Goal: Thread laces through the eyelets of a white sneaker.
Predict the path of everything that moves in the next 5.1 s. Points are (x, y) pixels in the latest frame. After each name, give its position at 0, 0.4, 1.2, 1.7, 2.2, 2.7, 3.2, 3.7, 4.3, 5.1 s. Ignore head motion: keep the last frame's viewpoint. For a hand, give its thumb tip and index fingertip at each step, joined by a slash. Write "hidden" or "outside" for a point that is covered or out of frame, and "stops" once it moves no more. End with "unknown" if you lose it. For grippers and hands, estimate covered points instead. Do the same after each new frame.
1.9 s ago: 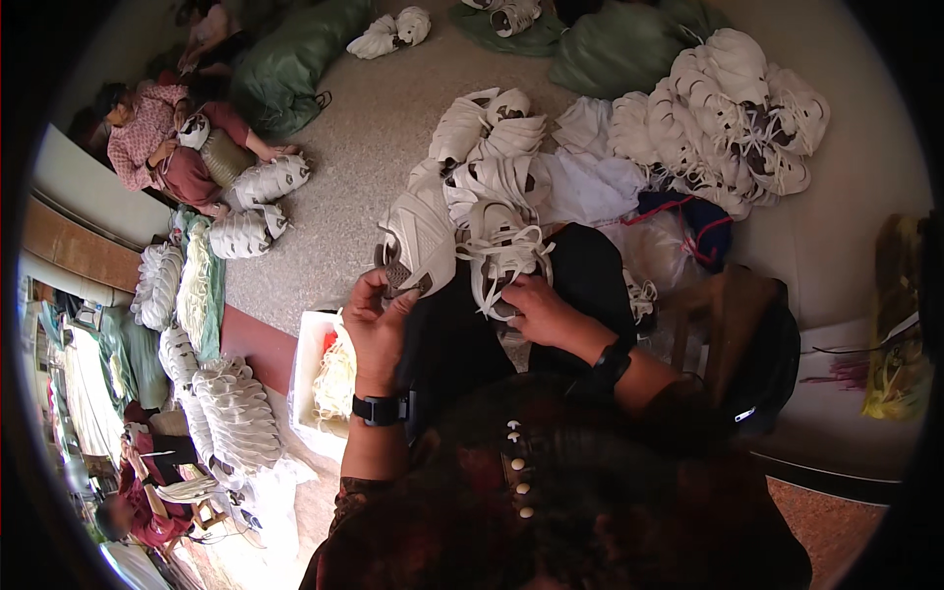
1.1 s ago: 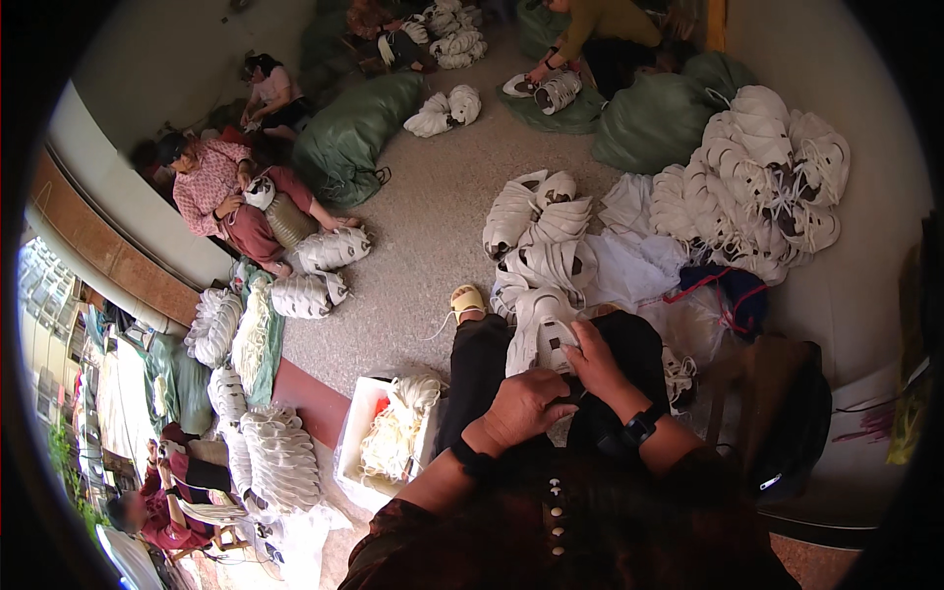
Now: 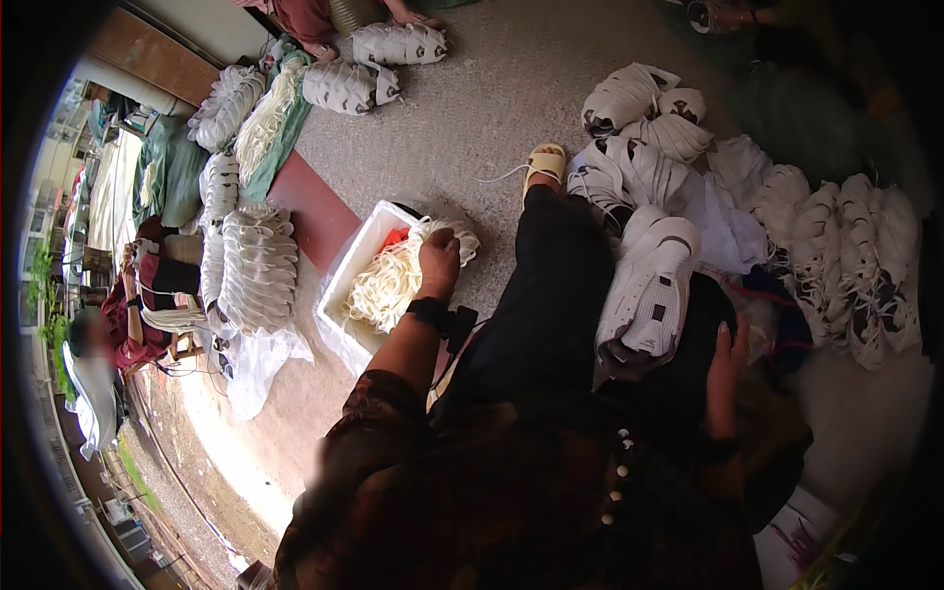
flat white shoelace: hidden hidden hidden (433, 279) (492, 367) (501, 351) (570, 318) (628, 341) (641, 332) (630, 263)
left hand: (458, 240)/(456, 230) (450, 258)/(439, 253) (432, 279)/(426, 275) (440, 268)/(439, 274) (648, 377)/(656, 367) (628, 370)/(631, 362) (511, 299)/(503, 295) (639, 356)/(638, 331) (638, 339)/(638, 336) (622, 267)/(618, 262)
right hand: (722, 324)/(735, 310) (725, 323)/(738, 311) (728, 323)/(738, 310) (724, 317)/(737, 305) (640, 390)/(627, 337) (632, 374)/(631, 359) (668, 355)/(667, 349) (638, 347)/(639, 341) (653, 334)/(655, 332) (642, 268)/(653, 265)

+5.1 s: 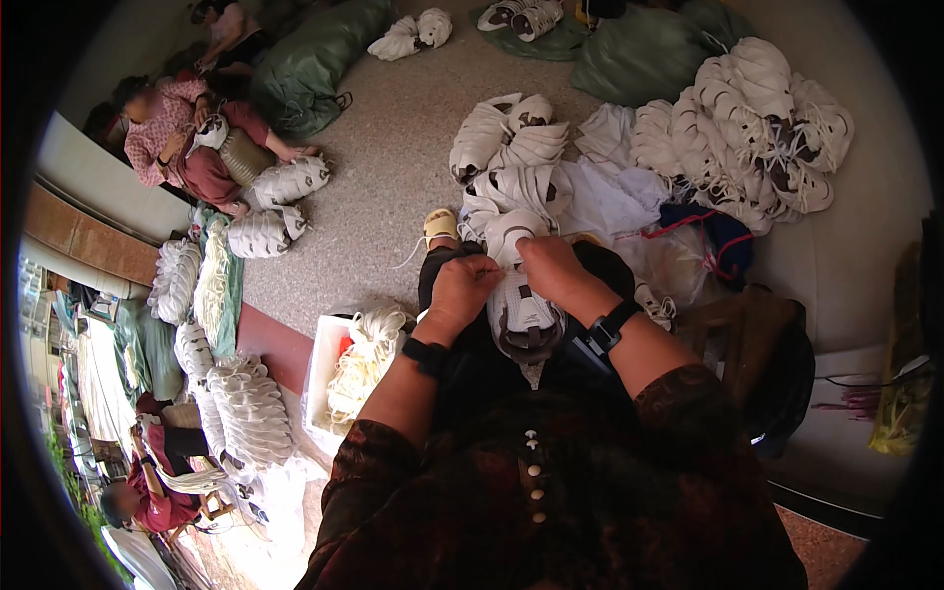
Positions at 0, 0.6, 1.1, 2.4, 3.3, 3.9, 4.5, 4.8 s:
flat white shoelace: (506, 268) (515, 263) (520, 264) (454, 281) (457, 291) (497, 273) (518, 272) (515, 278)
left hand: (497, 275)/(495, 274) (502, 266)/(503, 264) (509, 268)/(507, 264) (341, 308)/(341, 310) (331, 349)/(332, 352) (323, 358)/(323, 362) (277, 373)/(278, 374) (249, 409)/(250, 411)
right hand: (521, 267)/(528, 260) (523, 268)/(532, 259) (525, 267)/(530, 257) (773, 190)/(770, 186) (551, 255)/(546, 253) (649, 235)/(654, 235) (824, 240)/(828, 249) (859, 260)/(858, 266)

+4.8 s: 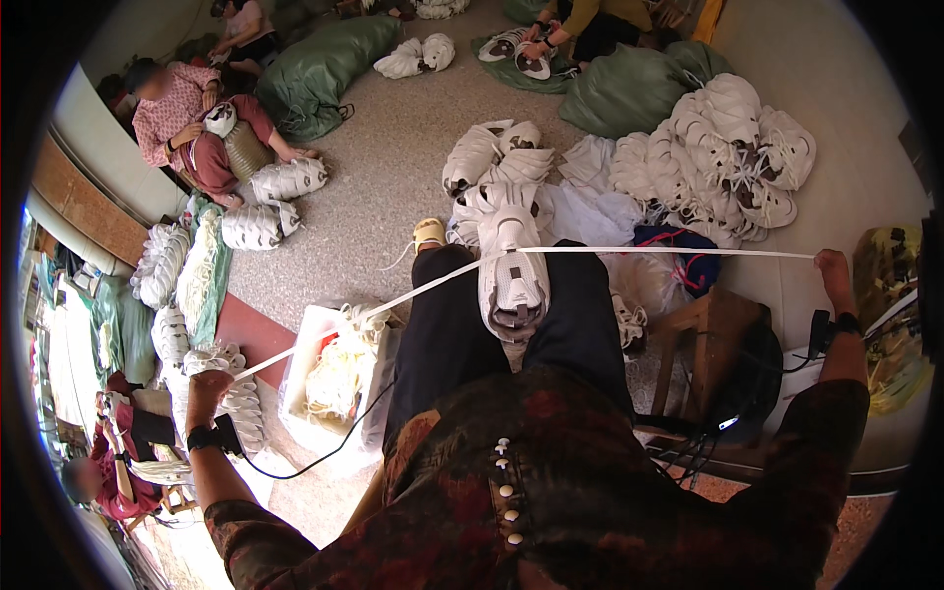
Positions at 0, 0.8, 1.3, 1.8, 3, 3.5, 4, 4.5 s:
flat white shoelace: (509, 251) (492, 260) (514, 255) (491, 256) (471, 257) (447, 252) (457, 257) (486, 253)
left hand: (231, 379)/(232, 381) (409, 284)/(415, 281) (496, 254)/(481, 262) (448, 249)/(450, 243) (478, 266)/(473, 276) (510, 267)/(507, 273) (523, 264)/(518, 260) (516, 297)/(511, 297)
right hand: (820, 261)/(819, 267) (549, 241)/(554, 245) (546, 241)/(545, 240) (550, 228)/(551, 233) (530, 249)/(536, 251) (526, 261)/(528, 256) (528, 263)/(523, 258) (533, 258)/(530, 257)

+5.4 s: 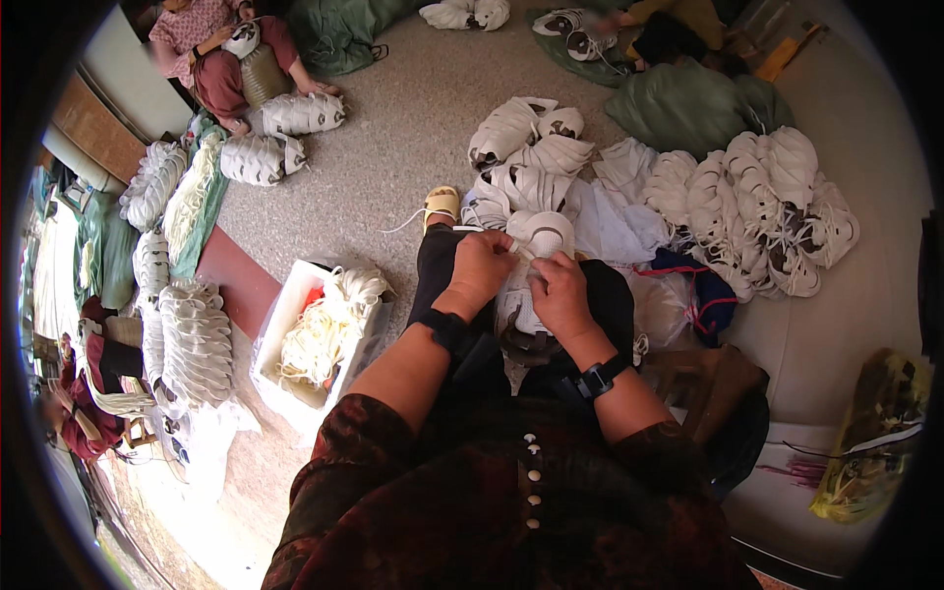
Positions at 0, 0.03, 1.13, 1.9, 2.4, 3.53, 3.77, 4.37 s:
white sneaker upper: (531, 280) (531, 280) (538, 277) (535, 284) (536, 284) (659, 436) stops
flat white shoelace: (519, 251) (519, 251) (529, 262) (523, 266) (521, 277) (578, 310) (572, 306) (564, 310)
left hand: (511, 259)/(512, 253) (510, 259)/(510, 252) (528, 262)/(519, 261) (514, 272)/(512, 264) (512, 266)/(511, 259) (576, 329)/(582, 320) (570, 321)/(573, 308) (553, 322)/(551, 318)
right hand: (536, 277)/(534, 263) (536, 276)/(535, 263) (537, 270)/(537, 268) (525, 275)/(532, 273) (553, 286)/(559, 292) (579, 306)/(572, 306) (570, 320)/(566, 328) (554, 339)/(551, 346)

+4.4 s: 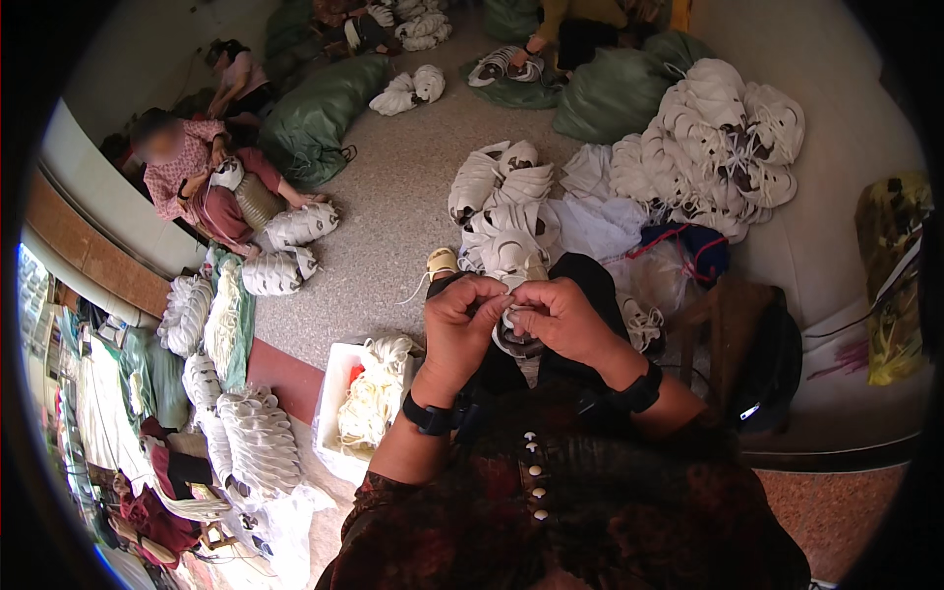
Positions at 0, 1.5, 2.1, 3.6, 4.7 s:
white sneaker upper: (518, 292) (511, 288) (507, 287) (501, 266) (501, 271)
flat white shoelace: (512, 288) (614, 195) (612, 187) (483, 335) (481, 339)
left hand: (506, 299)/(503, 297) (495, 265)/(494, 264) (488, 262)/(488, 258) (551, 323)/(535, 327) (554, 321)/(540, 328)
right hand: (513, 312)/(515, 319) (769, 59)/(724, 73) (750, 11)/(709, 18) (525, 274)/(530, 276) (530, 271)/(540, 275)

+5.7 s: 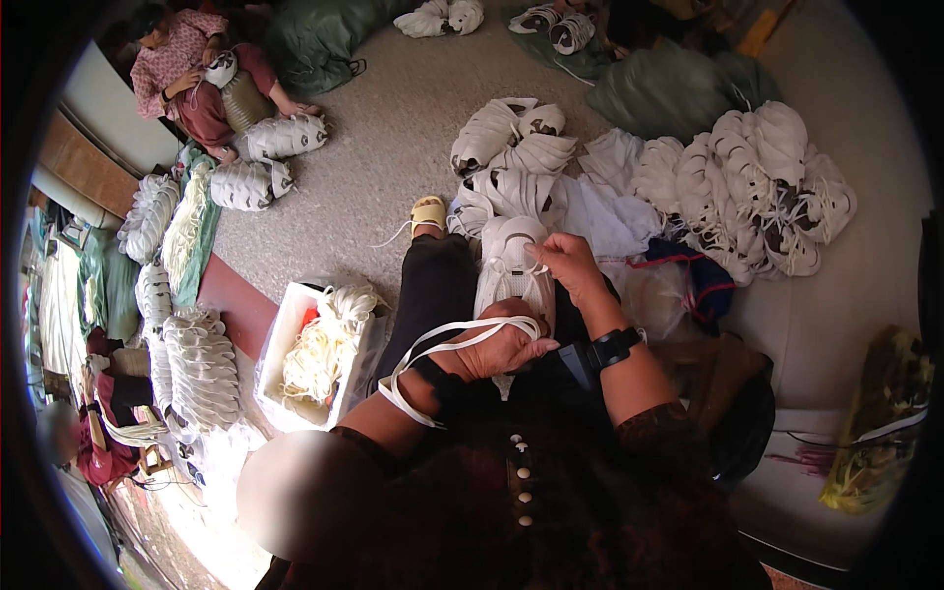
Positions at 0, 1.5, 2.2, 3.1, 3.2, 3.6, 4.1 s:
white sneaker upper: (515, 268) (515, 285) (509, 283) (514, 280) (511, 278) (514, 288) (514, 288)
flat white shoelace: (465, 332) (462, 364) (462, 367) (462, 356) (457, 354) (434, 323) (539, 295)
left hand: (553, 350)/(537, 342) (577, 426)/(553, 413) (576, 420)/(553, 410) (584, 407)/(557, 398) (575, 396)/(555, 390) (497, 329)/(487, 351) (268, 341)/(282, 361)
right hand: (527, 251)/(541, 260) (537, 289)/(545, 288) (507, 299)/(526, 295) (520, 293)/(522, 285) (526, 279)/(521, 273) (522, 253)/(528, 272) (639, 314)/(643, 330)

